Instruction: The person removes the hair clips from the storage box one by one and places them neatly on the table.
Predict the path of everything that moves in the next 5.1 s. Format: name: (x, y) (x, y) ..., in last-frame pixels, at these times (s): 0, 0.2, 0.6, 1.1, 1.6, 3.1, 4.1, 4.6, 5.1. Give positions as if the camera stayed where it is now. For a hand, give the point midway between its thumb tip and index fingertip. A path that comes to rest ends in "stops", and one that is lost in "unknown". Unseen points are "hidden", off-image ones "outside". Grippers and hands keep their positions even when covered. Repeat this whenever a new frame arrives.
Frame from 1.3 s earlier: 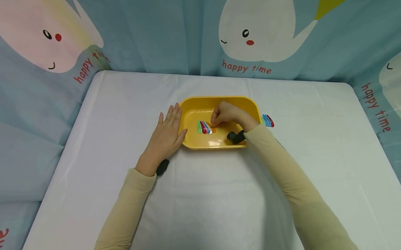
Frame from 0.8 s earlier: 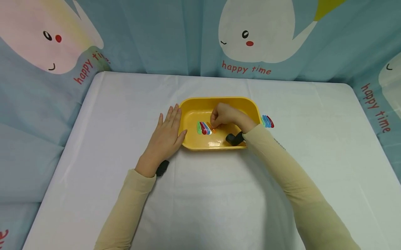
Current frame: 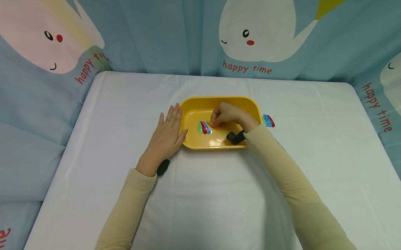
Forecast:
orange hair clip: (213, 126) (212, 124) (211, 120) (219, 116) (227, 115) (241, 115) (254, 113) (265, 110) (270, 110)
right hand: (209, 124) (208, 123) (208, 120) (215, 115) (225, 114) (239, 115) (252, 113) (264, 111) (269, 110)

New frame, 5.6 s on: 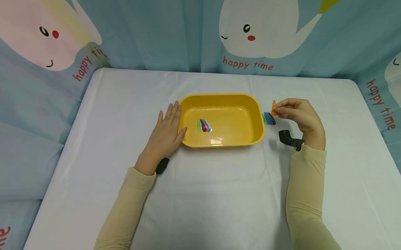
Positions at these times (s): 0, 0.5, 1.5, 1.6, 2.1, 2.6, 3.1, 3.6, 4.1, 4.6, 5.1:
orange hair clip: (274, 108) (276, 110) (276, 118) stops
right hand: (272, 108) (276, 110) (275, 117) (275, 117) (275, 117) (275, 117) (276, 117) (278, 113) (277, 111) (276, 109) (276, 108)

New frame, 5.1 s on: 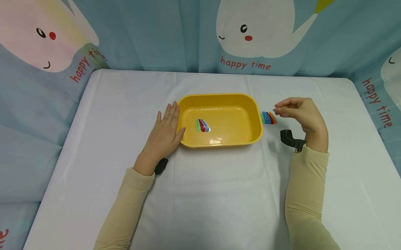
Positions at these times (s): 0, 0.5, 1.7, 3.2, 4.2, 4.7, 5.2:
right hand: (273, 107) (268, 106) (235, 110) (202, 120) (202, 125) (204, 124) (206, 122)

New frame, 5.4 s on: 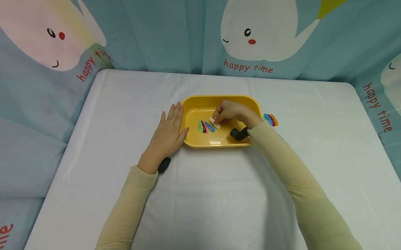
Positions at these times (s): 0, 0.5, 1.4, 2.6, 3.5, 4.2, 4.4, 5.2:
white hair clip: (216, 124) (219, 121) (227, 121) (247, 116) (255, 113) (262, 112) (265, 111) (275, 109)
right hand: (211, 122) (215, 121) (226, 120) (245, 116) (253, 113) (260, 110) (263, 110) (274, 108)

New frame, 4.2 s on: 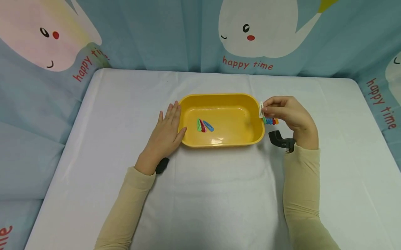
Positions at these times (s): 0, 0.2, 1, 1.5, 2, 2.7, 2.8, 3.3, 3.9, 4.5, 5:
white hair clip: (261, 110) (265, 109) (274, 108) (277, 109) (278, 113) (279, 117) stops
right hand: (260, 109) (262, 108) (273, 107) (276, 108) (277, 111) (276, 115) stops

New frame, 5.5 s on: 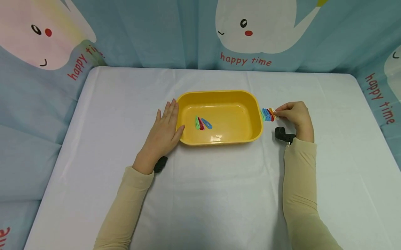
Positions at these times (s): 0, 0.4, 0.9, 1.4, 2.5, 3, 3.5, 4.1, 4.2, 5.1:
right hand: (274, 111) (275, 111) (276, 110) (276, 106) (272, 98) (264, 99) (258, 102) (239, 102) (234, 101) (206, 111)

